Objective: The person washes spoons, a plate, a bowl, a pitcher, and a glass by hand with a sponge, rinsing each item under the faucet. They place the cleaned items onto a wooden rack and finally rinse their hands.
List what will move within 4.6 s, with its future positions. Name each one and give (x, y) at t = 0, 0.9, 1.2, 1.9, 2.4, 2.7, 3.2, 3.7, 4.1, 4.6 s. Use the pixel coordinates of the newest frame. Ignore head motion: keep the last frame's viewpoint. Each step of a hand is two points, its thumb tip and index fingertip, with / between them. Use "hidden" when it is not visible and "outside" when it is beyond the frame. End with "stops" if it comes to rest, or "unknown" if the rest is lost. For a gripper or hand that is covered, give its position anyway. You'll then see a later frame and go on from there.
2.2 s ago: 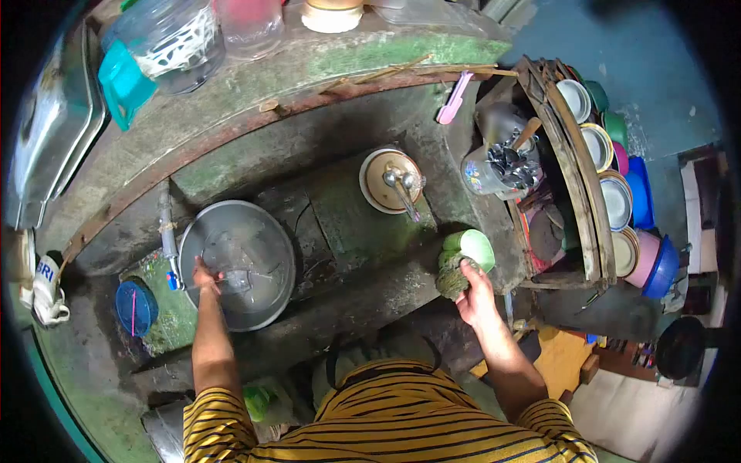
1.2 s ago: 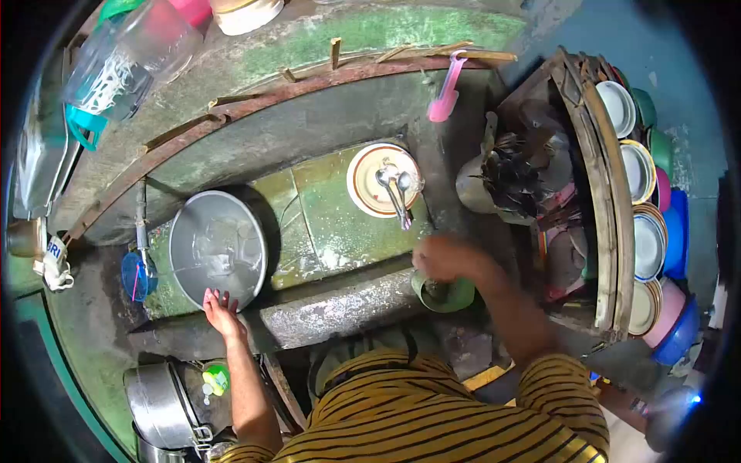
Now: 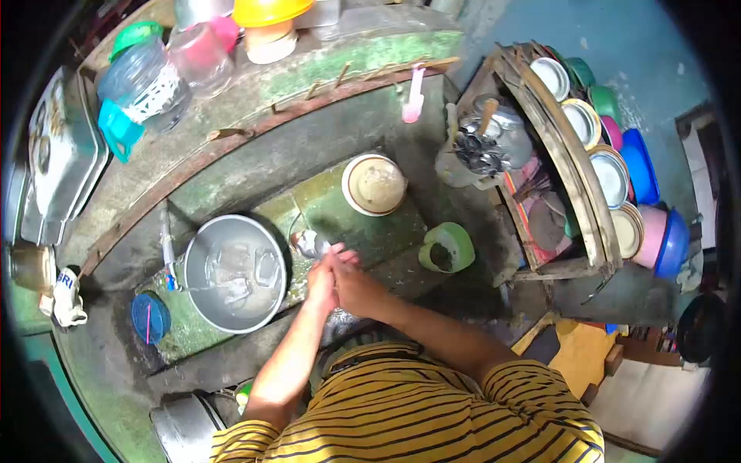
green scouring sponge: (440, 256) (434, 266) (464, 263) (331, 289) (302, 296) (319, 321) (291, 340) (264, 334) (250, 332) (304, 304)
bunch of spoons: (317, 249) (320, 309) (308, 315) (322, 295) (297, 308) (288, 318) (250, 323) (221, 339) (256, 349) (295, 323)
left hand: (328, 245)/(341, 241) (337, 303)/(337, 306) (327, 311)/(327, 312) (344, 297)/(342, 293) (316, 309)/(319, 311) (314, 326)/(308, 316) (257, 323)/(258, 314) (222, 339)/(228, 335) (262, 336)/(263, 338) (306, 306)/(313, 316)
right hand: (345, 273)/(340, 260) (432, 261)/(424, 252) (460, 232)/(453, 239) (325, 249)/(328, 244) (292, 244)/(296, 237) (300, 257)/(287, 271) (269, 308)/(266, 303) (255, 310)/(250, 299) (232, 298)/(236, 292) (285, 263)/(286, 255)

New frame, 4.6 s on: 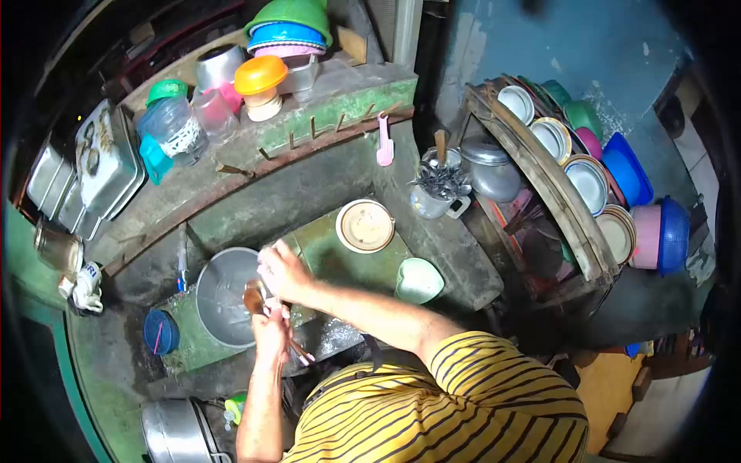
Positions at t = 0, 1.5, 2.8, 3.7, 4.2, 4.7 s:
green scouring sponge: (269, 286) (242, 324) (255, 301) (264, 270) (309, 249) (281, 263)
bunch of spoons: (267, 313) (221, 338) (243, 315) (266, 302) (278, 299) (269, 299)
left hand: (278, 300)/(282, 308) (221, 328)/(219, 319) (241, 319)/(247, 323) (271, 307)/(274, 309) (287, 304)/(292, 305) (278, 307)/(281, 304)
right hand: (264, 262)/(264, 256) (218, 304)/(220, 307) (250, 269)/(249, 275) (252, 256)/(261, 250) (308, 211)/(301, 217) (273, 252)/(266, 263)

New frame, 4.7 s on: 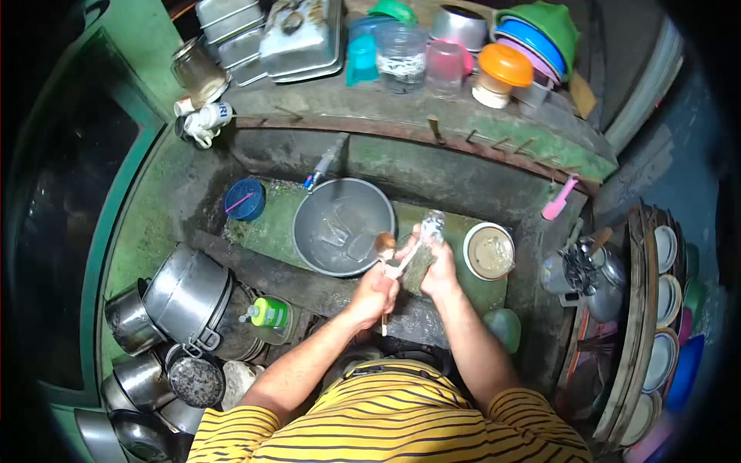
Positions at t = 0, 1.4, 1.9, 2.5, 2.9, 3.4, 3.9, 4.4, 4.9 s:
green scouring sponge: (430, 240) (380, 220) (433, 236) (420, 245) (378, 215) (368, 203) (404, 218) (458, 258) (399, 269)
bunch of spoons: (393, 259) (370, 243) (417, 254) (402, 256) (367, 234) (356, 232) (391, 244) (431, 276) (388, 237)
left hand: (395, 272)/(399, 272) (364, 253)/(376, 239) (400, 275)/(412, 256) (380, 272)/(392, 272) (355, 253)/(369, 235) (351, 244)/(360, 227) (376, 266)/(390, 241) (415, 296)/(432, 283) (383, 259)/(390, 257)
right hand: (430, 225)/(416, 229) (385, 198)/(390, 196) (441, 211)/(443, 216) (426, 202)/(414, 213) (390, 195)/(392, 194) (367, 199)/(374, 189) (405, 199)/(411, 197) (456, 222)/(451, 234) (389, 235)/(385, 241)

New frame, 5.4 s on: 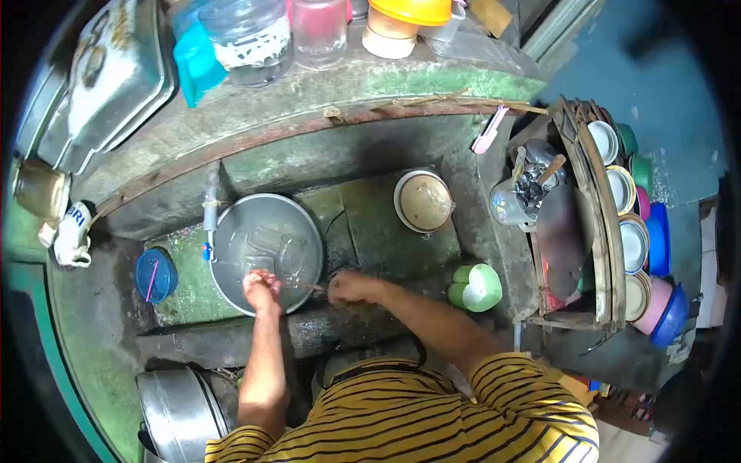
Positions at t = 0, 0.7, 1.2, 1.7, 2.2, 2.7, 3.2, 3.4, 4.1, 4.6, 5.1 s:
green scouring sponge: (345, 299) (434, 229) (437, 226) (439, 222) (438, 220) (329, 259) (247, 255) (238, 268) (313, 263) (415, 276) (421, 291)
cream plate with orange rim: (424, 201) (424, 201) (421, 200) (421, 189) (417, 190) (274, 259) (238, 273) (243, 269) (236, 274) (163, 282) (233, 265)
left hand: (255, 269)/(259, 268) (268, 310)/(259, 306) (286, 318)/(279, 312) (290, 320)/(287, 314) (288, 326)/(287, 318) (258, 289)/(249, 275) (241, 292)/(228, 278) (243, 290)/(227, 270) (244, 296)/(240, 282) (163, 293)/(164, 287) (231, 289)/(227, 278)
right hand: (330, 295)/(334, 297) (432, 210)/(435, 204) (434, 215)/(434, 214) (436, 214)/(433, 204) (430, 208)/(426, 205) (306, 252)/(307, 248) (241, 253)/(243, 239) (238, 265)/(239, 259) (291, 251)/(289, 242) (395, 259)/(394, 254) (403, 265)/(402, 260)

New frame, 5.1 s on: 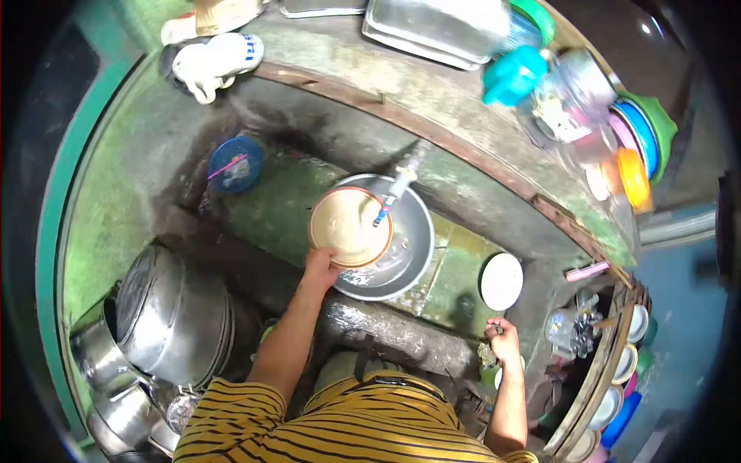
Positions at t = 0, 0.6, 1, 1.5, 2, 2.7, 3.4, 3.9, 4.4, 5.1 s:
green scouring sponge: (489, 351) (524, 379) (487, 362) (511, 332) (498, 342) (504, 309) (483, 333) (511, 310) hidden hidden
cream plate with orange rim: (350, 227) (443, 261) (458, 290) (505, 334) (498, 308) (498, 310) (485, 295) (490, 302) (494, 308) (499, 317)
left hand: (333, 245)/(330, 231) (426, 264)/(449, 251) (453, 309)/(451, 288) (504, 337)/(505, 321) (495, 312)/(494, 300) (499, 316)/(495, 296) (478, 300)/(478, 289) (496, 313)/(491, 292) (487, 298)/(480, 283) (507, 323)/(510, 310)
right hand: (490, 325)/(490, 321) (538, 370)/(547, 365) (486, 359)/(491, 351) (513, 334)/(523, 317) (498, 343)/(505, 321) (501, 312)/(520, 290) (485, 338)/(492, 314) (493, 313)/(509, 290) (535, 328)/(529, 313) (519, 328)/(523, 313)

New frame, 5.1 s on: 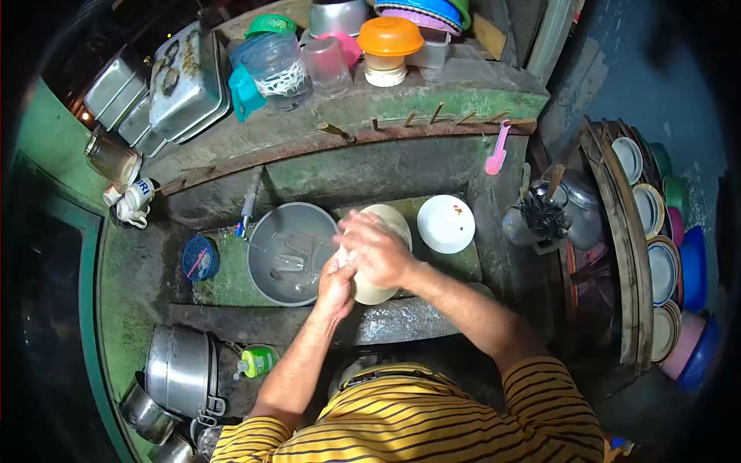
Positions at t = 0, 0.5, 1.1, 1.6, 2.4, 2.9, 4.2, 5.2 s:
cream plate with orange rim: (376, 253) (385, 259) (421, 248) (530, 309) (542, 305) stops
white shallow bowl: (446, 223) (446, 223) (446, 223) (446, 223) (439, 227) (310, 254) (256, 279) (285, 249)
left hand: (355, 252)/(359, 240) (352, 255)/(361, 241) (403, 282)/(408, 274) (464, 262)/(466, 252) (427, 232)/(426, 227) (298, 273)/(291, 260) (251, 300)/(249, 292) (273, 269)/(270, 258)
right hand: (358, 250)/(342, 234) (349, 232)/(344, 224) (450, 227)/(443, 222) (547, 324)/(551, 317) (561, 328)/(564, 333) (538, 287)/(541, 285) (525, 289)/(528, 285) (515, 288)/(519, 280)

